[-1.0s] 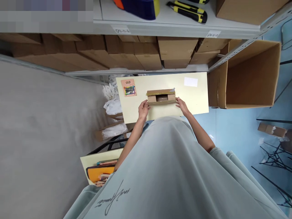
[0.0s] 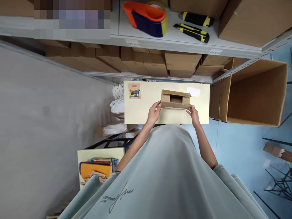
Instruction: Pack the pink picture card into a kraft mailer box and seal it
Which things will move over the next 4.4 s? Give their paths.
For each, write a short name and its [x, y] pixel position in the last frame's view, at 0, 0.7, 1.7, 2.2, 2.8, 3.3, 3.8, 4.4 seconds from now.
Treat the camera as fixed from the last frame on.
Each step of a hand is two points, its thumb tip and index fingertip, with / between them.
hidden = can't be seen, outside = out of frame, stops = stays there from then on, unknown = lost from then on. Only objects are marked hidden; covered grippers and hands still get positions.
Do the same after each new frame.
small kraft mailer box: [176, 100] [157, 103] [157, 105] [157, 102] [159, 102] [164, 97] [168, 85] [167, 84]
left hand: [160, 104]/[162, 101] [145, 109]/[148, 107] [151, 113]/[152, 106] [155, 109]/[154, 104] [155, 113]/[146, 101] [161, 107]/[153, 96] [162, 97]/[155, 85] [123, 116]/[122, 113]
right hand: [193, 104]/[186, 104] [171, 106]/[169, 104] [162, 107]/[161, 102] [160, 106]/[163, 93] [174, 106]/[175, 99] [171, 107]/[177, 94] unknown

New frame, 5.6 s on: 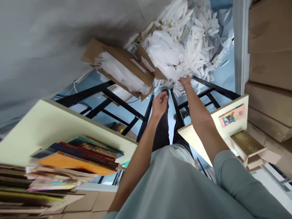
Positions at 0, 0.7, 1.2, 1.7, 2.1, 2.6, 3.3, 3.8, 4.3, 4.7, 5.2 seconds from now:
white foam wrapping sheet: hidden [180, 84] [238, 168] [251, 189] [231, 165] [213, 148] [212, 149] [209, 145] stops
left hand: [166, 95]/[167, 93] [169, 86]/[175, 93] [237, 154]/[226, 137] [275, 209]/[258, 181] [227, 150]/[219, 149] [214, 145]/[210, 135] [200, 145]/[206, 132] [207, 153]/[212, 140] [209, 146]/[210, 130] [202, 146]/[208, 131] [214, 134]/[212, 124]
right hand: [179, 77]/[183, 73] [187, 99]/[186, 105] [253, 201]/[246, 188] [248, 196]/[236, 184] [242, 185]/[234, 177] [223, 162]/[222, 158] [222, 172]/[219, 170] [211, 151]/[215, 144] [216, 155]/[220, 153] [209, 152]/[213, 146] [214, 146]/[214, 137]

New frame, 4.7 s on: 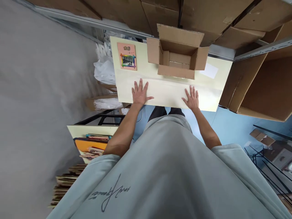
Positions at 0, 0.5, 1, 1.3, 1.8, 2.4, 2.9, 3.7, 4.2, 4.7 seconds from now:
pink picture card: [127, 57] [127, 57] [128, 53] [129, 78] [131, 87] [131, 87] [132, 87] [149, 86] [150, 87] [162, 87]
white foam wrapping sheet: [168, 92] [168, 92] [168, 92] [168, 92] [168, 92] [165, 91] [167, 93] [178, 94] [179, 93] [186, 91]
left hand: [158, 98]/[148, 82] [133, 79]/[131, 74] unknown
right hand: [181, 98]/[184, 89] [150, 88]/[151, 81] [127, 59]/[133, 56] [131, 80]/[136, 79] [135, 92]/[135, 88] [131, 98]/[132, 93] [132, 96]/[132, 91] [152, 94]/[152, 88] [151, 94]/[153, 90] [167, 98]/[167, 93]

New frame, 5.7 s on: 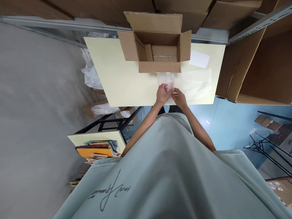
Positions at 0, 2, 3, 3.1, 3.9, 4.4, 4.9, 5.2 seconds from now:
small kraft mailer box: [157, 46] [157, 46] [157, 46] [157, 46] [158, 66] [161, 76] [161, 79] [159, 79]
white foam wrapping sheet: [183, 85] [201, 83] [131, 38] [136, 47] [109, 115] [109, 115] hidden hidden
left hand: [171, 89]/[168, 87] [190, 86]/[186, 85] [142, 38]/[143, 29] [146, 46]/[150, 44] [133, 73]/[131, 69] [151, 90]/[150, 80] [146, 81]/[145, 80] [144, 80]/[144, 78]
right hand: [172, 93]/[171, 89] [196, 91]/[197, 85] [162, 39]/[157, 36] [163, 45]/[158, 43] [183, 74]/[182, 78] [176, 89]/[175, 81] [175, 80]/[177, 78] [175, 80]/[176, 81]

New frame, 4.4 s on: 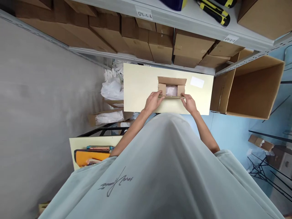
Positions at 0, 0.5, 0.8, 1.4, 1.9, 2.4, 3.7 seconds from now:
orange and blue tape dispenser: [173, 4] [173, 4] [173, 4] [173, 4] outside [169, 71] [182, 103]
left hand: [163, 97]/[163, 91] [162, 91]/[161, 90] [160, 90]/[160, 89] [159, 59]/[162, 62] [159, 22]/[163, 29] [163, 90]/[163, 86] [146, 90]/[144, 92]
right hand: [181, 98]/[180, 94] [181, 92]/[182, 91] [181, 92]/[181, 93] [184, 46]/[184, 38] outside [163, 87]/[159, 79] [182, 108]/[187, 107]

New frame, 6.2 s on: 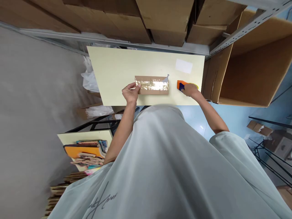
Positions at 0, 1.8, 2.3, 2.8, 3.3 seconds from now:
small kraft mailer box: [152, 85] [153, 84] [151, 80] [141, 74] [141, 76]
orange and blue tape dispenser: [186, 87] hidden hidden outside outside
left hand: [140, 85]/[137, 83] [149, 83]/[142, 80] [136, 84]/[135, 78] [126, 86]/[125, 79] [128, 89]/[127, 81]

